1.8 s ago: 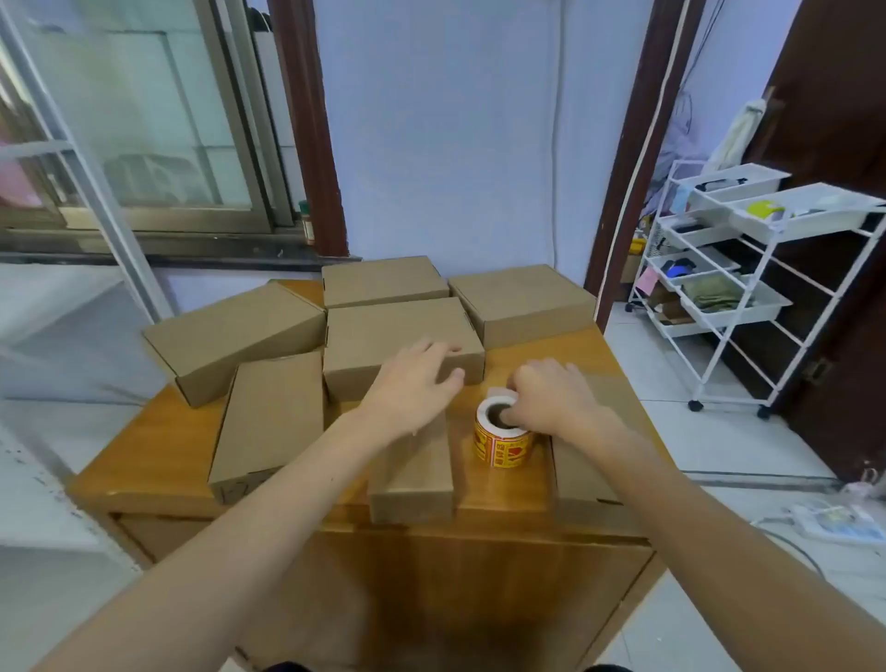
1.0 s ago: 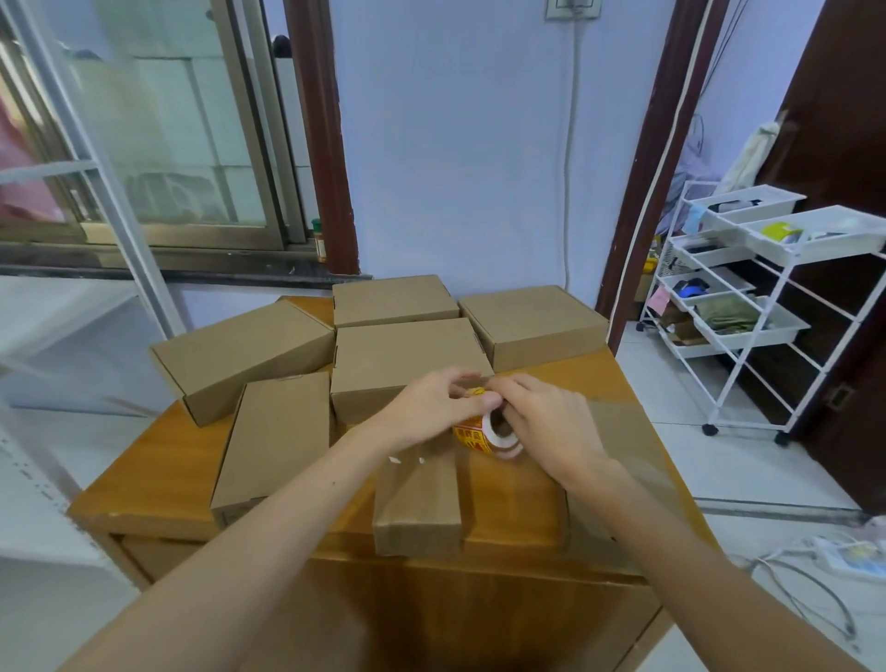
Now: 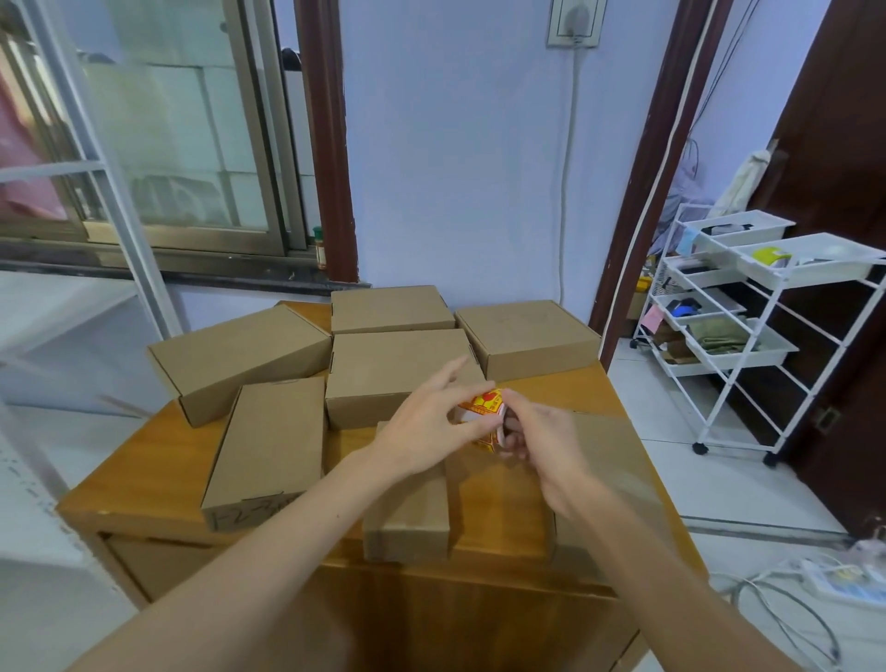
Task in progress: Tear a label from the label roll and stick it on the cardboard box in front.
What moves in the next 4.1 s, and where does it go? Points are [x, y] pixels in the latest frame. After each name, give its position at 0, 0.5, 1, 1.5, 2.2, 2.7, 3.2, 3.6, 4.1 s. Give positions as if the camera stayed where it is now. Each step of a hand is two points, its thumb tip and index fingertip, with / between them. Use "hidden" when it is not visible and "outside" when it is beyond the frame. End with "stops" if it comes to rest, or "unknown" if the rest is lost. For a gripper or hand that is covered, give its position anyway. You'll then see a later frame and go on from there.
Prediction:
yellow fragile label: hidden hidden hidden hidden hidden [486, 424] [471, 404] [425, 420] [418, 449]
left hand: [498, 415]/[497, 381] [494, 424]/[498, 401] [488, 413]/[492, 402] [495, 417]/[493, 408] [495, 418]/[498, 409] [485, 405]/[489, 404] [453, 388]/[458, 389] [412, 422]/[415, 423] [424, 441]/[438, 435]
right hand: [506, 390]/[488, 414] [506, 390]/[497, 432] [499, 384]/[485, 412] [503, 385]/[504, 431] [504, 386]/[486, 415] [487, 415]/[484, 423] [503, 422]/[494, 439] [505, 418]/[518, 441] [493, 413]/[485, 427]

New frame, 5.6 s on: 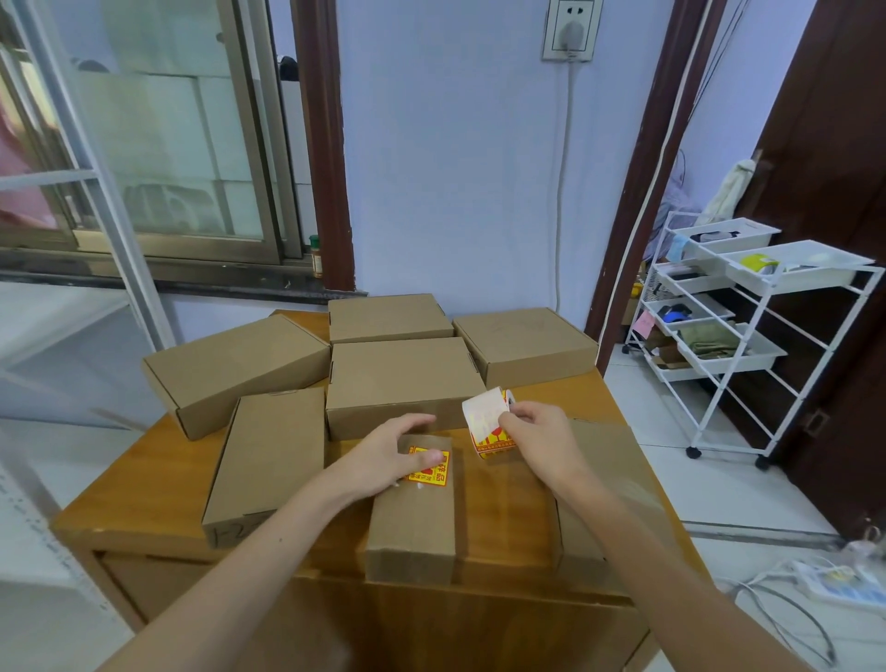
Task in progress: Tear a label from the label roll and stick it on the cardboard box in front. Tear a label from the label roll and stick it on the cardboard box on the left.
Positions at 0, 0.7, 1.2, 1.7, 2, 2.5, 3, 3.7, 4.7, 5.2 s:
roll of yellow and red labels: [489, 421] [491, 423] [482, 426] [478, 435] [484, 428] [470, 428] [483, 426] [472, 428] [428, 404] [429, 404]
yellow fragile label: hidden hidden hidden hidden hidden [443, 409] [321, 398] [281, 441] stops
left hand: [444, 451]/[437, 412] [470, 411]/[452, 379] [481, 455]/[488, 390] [490, 430]/[493, 409] [484, 417]/[492, 401] [431, 389]/[437, 391] [304, 407]/[312, 395] [276, 444]/[286, 436] [414, 404]/[405, 355] [440, 432]/[428, 345]
right hand: [503, 416]/[494, 414] [508, 436]/[487, 423] [495, 417]/[482, 427] [478, 451]/[473, 434] [478, 436]/[475, 426] [477, 439]/[472, 422] [488, 424]/[489, 418] [478, 429]/[477, 422] [440, 416]/[435, 393] [441, 397]/[429, 398]

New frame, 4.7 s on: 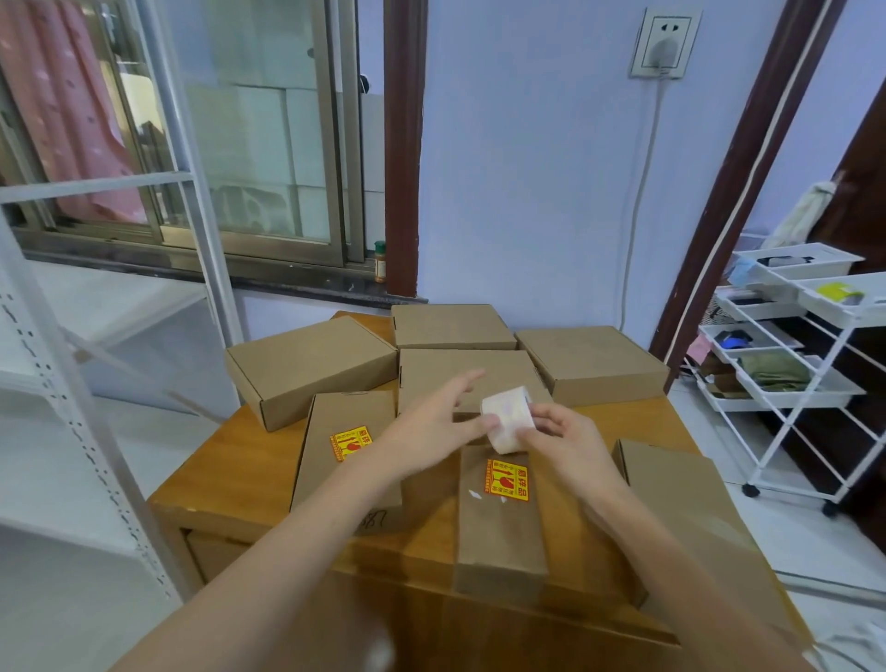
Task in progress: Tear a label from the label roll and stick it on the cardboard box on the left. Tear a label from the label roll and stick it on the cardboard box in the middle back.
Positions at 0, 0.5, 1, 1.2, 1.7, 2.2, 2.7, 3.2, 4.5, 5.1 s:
roll of yellow and red labels: [508, 418] [511, 419] [523, 417] [530, 417] [553, 416] [548, 432] [549, 459] [554, 462] stops
yellow fragile label: hidden hidden hidden hidden [541, 405] [532, 406] [490, 371] [484, 377] stops
left hand: [497, 417]/[486, 367] [521, 448]/[514, 358] [527, 421]/[525, 399] [531, 419]/[526, 401] [548, 409]/[547, 403] [507, 392]/[507, 398] [470, 370]/[473, 369] [466, 380]/[468, 382] [496, 400]/[479, 391] [472, 392]/[476, 393]
right hand: [520, 432]/[515, 408] [523, 412]/[510, 412] [521, 423]/[515, 419] [529, 427]/[522, 414] [549, 426]/[543, 422] [556, 438]/[553, 433] [544, 460]/[547, 464] [548, 420]/[545, 437] [536, 431]/[567, 461] [543, 434]/[566, 450]

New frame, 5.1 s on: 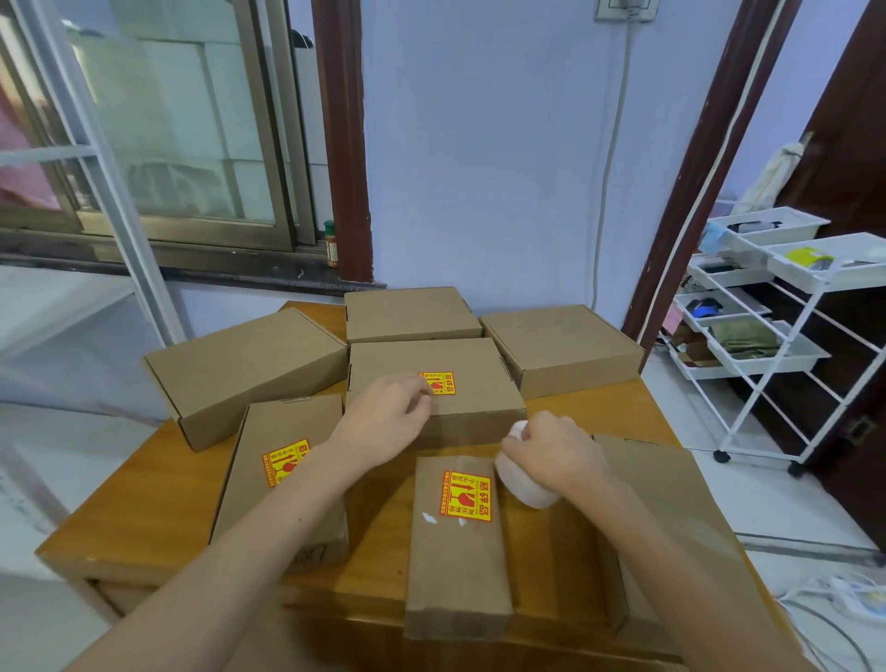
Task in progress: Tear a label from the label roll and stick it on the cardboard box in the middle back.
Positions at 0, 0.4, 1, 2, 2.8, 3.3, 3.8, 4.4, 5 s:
roll of yellow and red labels: [523, 468] [535, 445] [533, 439] [546, 435] [542, 439] [556, 443] [553, 443] [557, 453] [561, 446]
left hand: [427, 394]/[433, 393] [525, 456]/[517, 387] [536, 426]/[535, 395] [533, 405]/[532, 413] [527, 405]/[534, 407] [535, 434]/[537, 408] [532, 434]/[535, 419] [542, 446]/[543, 422] [542, 437]/[549, 421]
right hand: [509, 437]/[534, 455] [556, 448]/[535, 454] [540, 437]/[524, 446] [539, 433]/[539, 454] [538, 435]/[524, 445] [569, 416]/[545, 421] [567, 421]/[544, 438] [567, 417]/[553, 443] [553, 429]/[542, 432]

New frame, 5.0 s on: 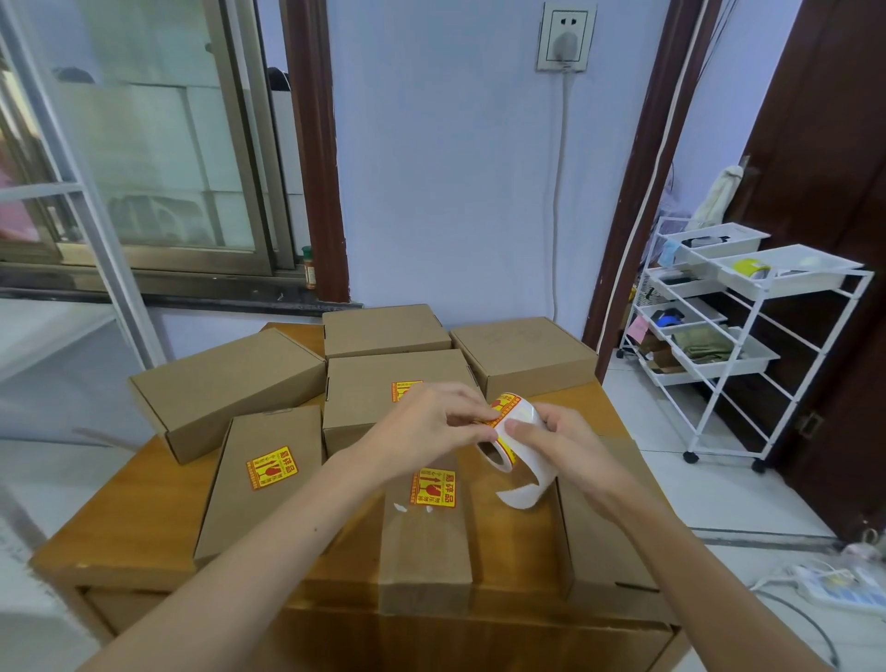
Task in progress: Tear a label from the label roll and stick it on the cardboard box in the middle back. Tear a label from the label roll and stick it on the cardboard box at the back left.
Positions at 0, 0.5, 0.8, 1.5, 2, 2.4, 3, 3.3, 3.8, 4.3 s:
roll of yellow and red labels: [512, 435] [508, 438] [507, 436] [503, 433] [431, 398] [352, 372] [309, 380] [320, 383] [342, 375] [413, 373]
yellow fragile label: hidden [495, 410] [494, 408] [423, 387] [301, 364] [243, 359] [221, 372] [230, 374] [226, 369] [228, 377]
left hand: [494, 427]/[501, 414] [491, 426]/[493, 410] [485, 423]/[488, 415] [399, 384]/[400, 388] [272, 361]/[279, 356] [217, 359]/[221, 354] [200, 374]/[211, 372] [230, 380]/[230, 383] [257, 381]/[254, 363] [409, 367]/[410, 353]
right hand: [505, 421]/[497, 425] [492, 424]/[489, 430] [490, 423]/[489, 429] [495, 425]/[504, 439] [425, 393]/[431, 408] [343, 364]/[352, 367] [303, 371]/[309, 379] [312, 376]/[324, 386] [338, 368]/[340, 376] [410, 368]/[407, 369]

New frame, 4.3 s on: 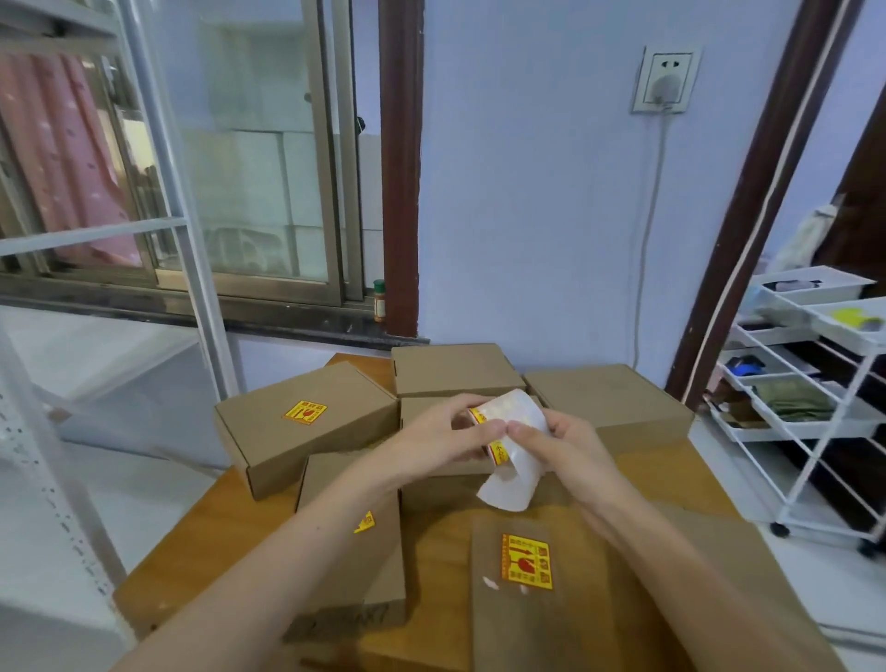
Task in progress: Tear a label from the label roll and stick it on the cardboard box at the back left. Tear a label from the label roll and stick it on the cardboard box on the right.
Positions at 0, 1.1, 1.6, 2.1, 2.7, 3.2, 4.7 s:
roll of yellow and red labels: [508, 430] [686, 515] [700, 518] [701, 524] [648, 532] [633, 552] [712, 607]
yellow fragile label: hidden hidden [603, 472] [620, 474] [548, 465] [568, 458] [783, 634]
left hand: [507, 423]/[502, 406] [639, 488]/[633, 465] [638, 474]/[636, 468] [622, 467]/[633, 463] [528, 444]/[530, 451] [543, 444]/[548, 458] [793, 667]/[789, 620]
right hand: [507, 424]/[500, 424] [612, 496]/[601, 502] [612, 489]/[614, 509] [611, 491]/[618, 512] [616, 510]/[605, 494] [587, 532]/[579, 512] [796, 531]/[771, 522]

